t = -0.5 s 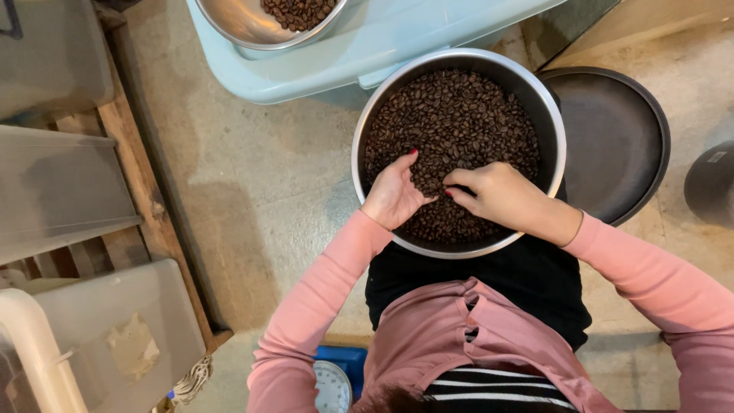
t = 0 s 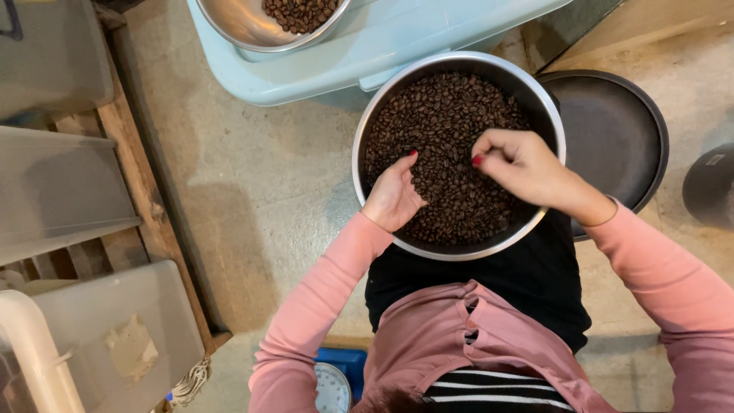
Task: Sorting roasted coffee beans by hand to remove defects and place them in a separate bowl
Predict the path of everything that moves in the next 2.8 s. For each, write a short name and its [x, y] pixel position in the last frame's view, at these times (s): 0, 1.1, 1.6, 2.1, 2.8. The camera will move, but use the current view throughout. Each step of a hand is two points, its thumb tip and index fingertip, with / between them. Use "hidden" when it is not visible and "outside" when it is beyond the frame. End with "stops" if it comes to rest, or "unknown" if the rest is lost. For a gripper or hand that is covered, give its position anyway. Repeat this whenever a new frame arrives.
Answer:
right hand: [485, 161]/[475, 164] [491, 166]/[474, 164] [482, 163]/[470, 157] [474, 180]/[460, 177] [469, 181]/[462, 170]

